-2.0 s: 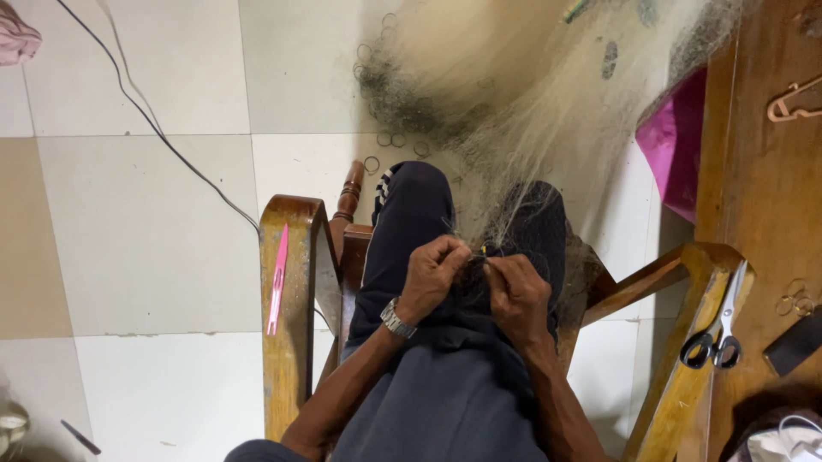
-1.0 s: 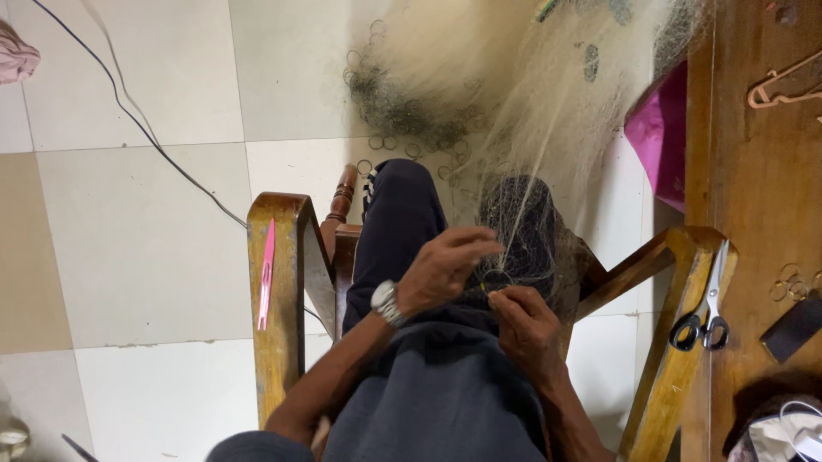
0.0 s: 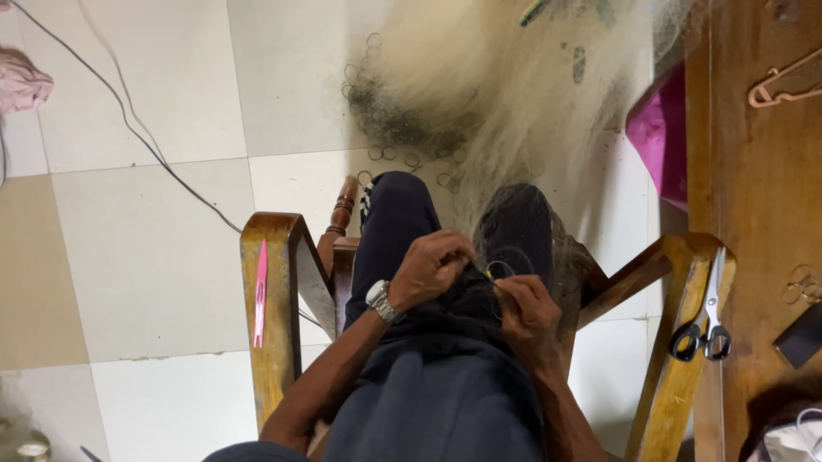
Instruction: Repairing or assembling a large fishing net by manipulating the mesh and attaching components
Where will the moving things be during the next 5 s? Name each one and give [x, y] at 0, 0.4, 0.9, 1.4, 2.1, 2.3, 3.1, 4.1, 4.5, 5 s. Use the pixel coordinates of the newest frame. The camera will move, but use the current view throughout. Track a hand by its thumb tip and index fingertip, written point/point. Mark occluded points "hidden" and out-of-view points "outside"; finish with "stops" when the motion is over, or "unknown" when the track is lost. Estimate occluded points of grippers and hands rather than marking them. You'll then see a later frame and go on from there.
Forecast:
translucent fishing net with metal rings: [520, 113] [527, 118] [514, 123] [521, 126] [511, 123] [505, 124] [532, 115] [531, 122] [532, 125] [538, 126]
left hand: [467, 258]/[474, 258] [457, 265]/[460, 263] [532, 299]/[544, 277] [521, 301]/[518, 304] [516, 329]/[512, 327] [511, 362]/[505, 362] [562, 293]/[566, 287] [563, 313]/[563, 313] [562, 311]/[563, 308] [578, 335]/[578, 339]
right hand: [497, 285]/[495, 283] [534, 313]/[533, 309] [552, 318]/[557, 316] [543, 304]/[546, 307] [573, 309]/[572, 311] [546, 303]/[550, 301] [577, 318]/[583, 309] [584, 320]/[590, 315] [583, 319]/[588, 314] [612, 347]/[614, 332]

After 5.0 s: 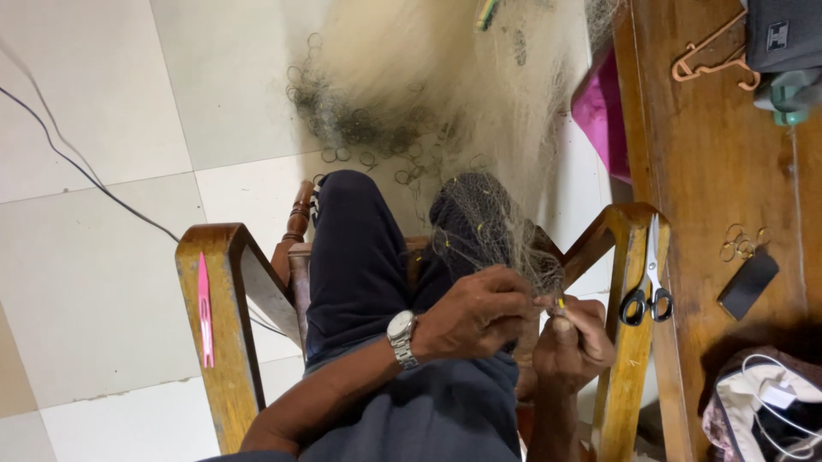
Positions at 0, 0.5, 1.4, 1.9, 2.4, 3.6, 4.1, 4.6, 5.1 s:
translucent fishing net with metal rings: [469, 113] [470, 109] [497, 114] [518, 122] [532, 122] [472, 130] [472, 127] [482, 119] [486, 114]
left hand: [527, 314]/[527, 318] [550, 323]/[542, 317] [561, 296]/[561, 291] [566, 299]/[571, 299] [570, 312]/[604, 326] [485, 316]/[485, 323] [482, 307]/[480, 316] [499, 289]/[502, 292] [499, 278]/[504, 273]
right hand: [563, 321]/[564, 306] [578, 310]/[576, 305] [573, 302]/[569, 293] [572, 307]/[566, 312] [579, 371]/[582, 348] [495, 329]/[496, 325] [483, 308]/[472, 302] [529, 286]/[524, 280] [509, 280]/[524, 255]

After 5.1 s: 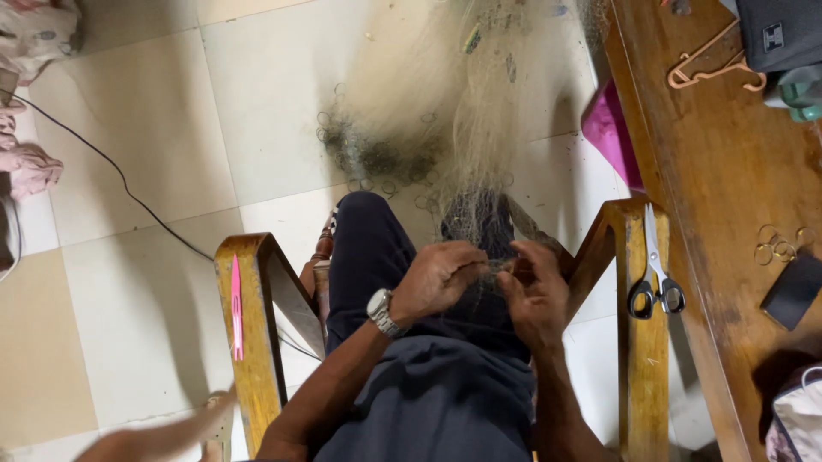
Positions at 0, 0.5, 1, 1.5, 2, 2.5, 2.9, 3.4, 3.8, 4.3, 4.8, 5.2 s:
translucent fishing net with metal rings: [465, 118] [461, 115] [458, 105] [452, 98] [463, 106] stops
left hand: [488, 261]/[493, 257] [502, 259]/[505, 263] [493, 271]/[486, 274] [478, 279]/[475, 283] [487, 267]/[483, 281] [483, 279]/[484, 290] [487, 267]/[485, 277] [500, 264]/[504, 244] [502, 262]/[506, 264] [485, 248]/[488, 263] [497, 284]/[496, 272] [491, 261]/[498, 256]
right hand: [502, 267]/[515, 243] [514, 254]/[515, 249] [503, 272]/[499, 266] [491, 254]/[483, 264] [507, 246]/[500, 277] [513, 238]/[497, 264] [532, 237]/[513, 265] [528, 238]/[523, 258] [509, 251]/[508, 263] [502, 250]/[507, 259] [499, 279]/[502, 294] [515, 251]/[510, 254]

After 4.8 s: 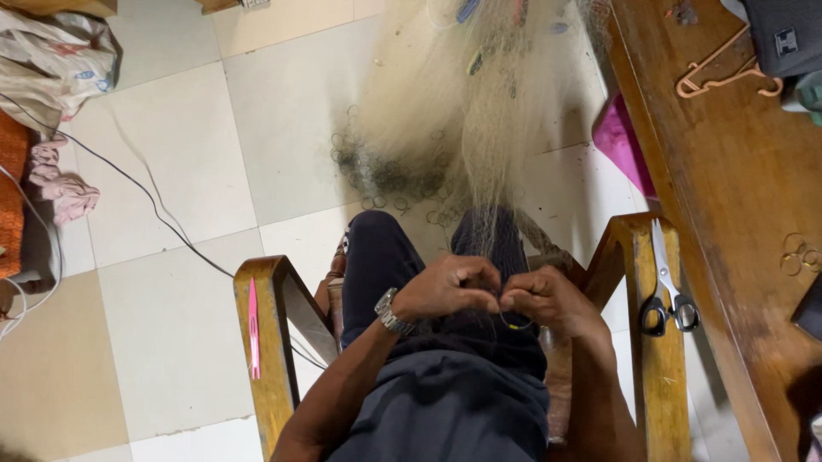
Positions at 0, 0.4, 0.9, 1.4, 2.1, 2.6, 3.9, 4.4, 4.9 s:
translucent fishing net with metal rings: [469, 126] [465, 126] [469, 136] [467, 134] [454, 142] [446, 146] [397, 104] [437, 99] [400, 80]
left hand: [502, 300]/[501, 289] [496, 278]/[503, 273] [452, 270]/[453, 268] [410, 251]/[421, 262] [256, 291]/[265, 273] [213, 277]/[215, 255] [455, 322]/[503, 319] [443, 254]/[443, 194] [208, 156]/[216, 129]
right hand: [506, 294]/[509, 309] [521, 266]/[516, 270] [604, 335]/[585, 326] [606, 302]/[597, 302] [471, 252]/[465, 253] [445, 359]/[426, 349] [547, 414]/[545, 391] unknown

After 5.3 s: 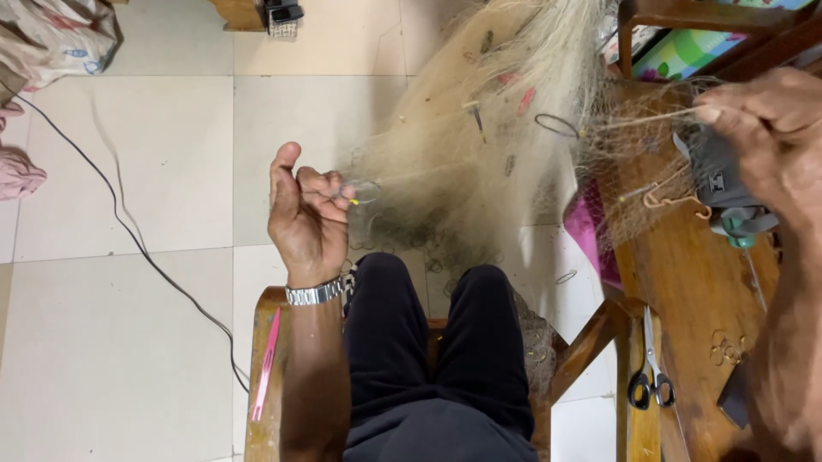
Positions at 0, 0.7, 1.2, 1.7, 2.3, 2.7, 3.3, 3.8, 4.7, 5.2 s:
translucent fishing net with metal rings: [498, 148] [481, 204] [480, 208] [474, 211] [476, 212] [477, 213] [476, 214] [474, 216] [480, 216] [462, 218]
left hand: [281, 173]/[296, 151] [361, 343]/[367, 333] [359, 344]/[350, 308] [427, 368]/[433, 347] [441, 363]/[441, 352] [437, 355]/[439, 353] [435, 357]/[436, 357] [436, 360]/[436, 360] [423, 376]/[421, 380] [399, 397]/[396, 386]
right hand: [707, 106]/[702, 108] [522, 377]/[518, 355] [445, 348]/[431, 340] [437, 364]/[427, 351] [455, 348]/[449, 348] [457, 345]/[450, 344] [452, 340]/[448, 336] [448, 341]/[447, 336] [482, 371]/[486, 334] [515, 376]/[507, 372]

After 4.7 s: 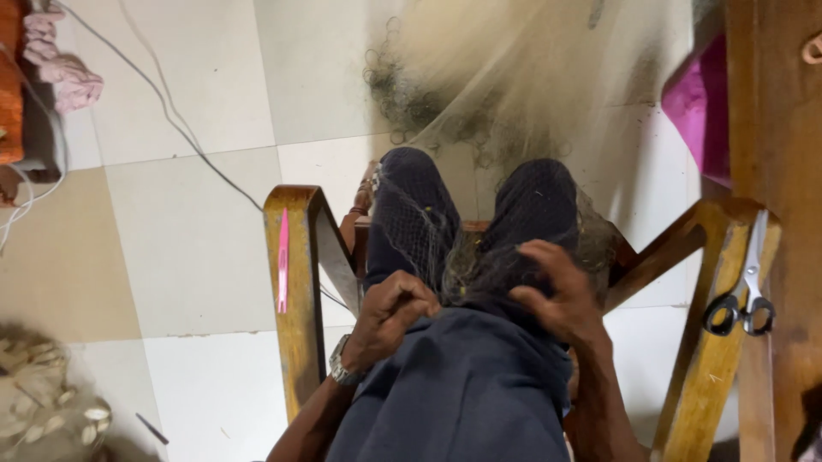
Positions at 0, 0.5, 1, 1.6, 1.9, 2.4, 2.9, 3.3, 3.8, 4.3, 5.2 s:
translucent fishing net with metal rings: [520, 96] [496, 101] [502, 96] [513, 97] [520, 100] [522, 100] [523, 106] [525, 108] [526, 109] [528, 111] [532, 106]
left hand: [431, 299]/[429, 302] [412, 314]/[409, 302] [433, 304]/[431, 305] [465, 334]/[458, 336] [465, 310]/[462, 316] [464, 254]/[466, 262] [458, 269]/[463, 275] [451, 263]/[455, 269] [463, 229]/[464, 236] [468, 230]/[470, 235] [521, 281]/[527, 278]
right hand: [513, 290]/[521, 250] [551, 300]/[541, 295] [539, 314]/[533, 306] [600, 335]/[604, 346] [617, 355]/[617, 361] [594, 333]/[597, 328] [507, 312]/[511, 295] [511, 306]/[512, 304] [547, 288]/[537, 287] [550, 295]/[541, 290] [542, 286]/[539, 285]

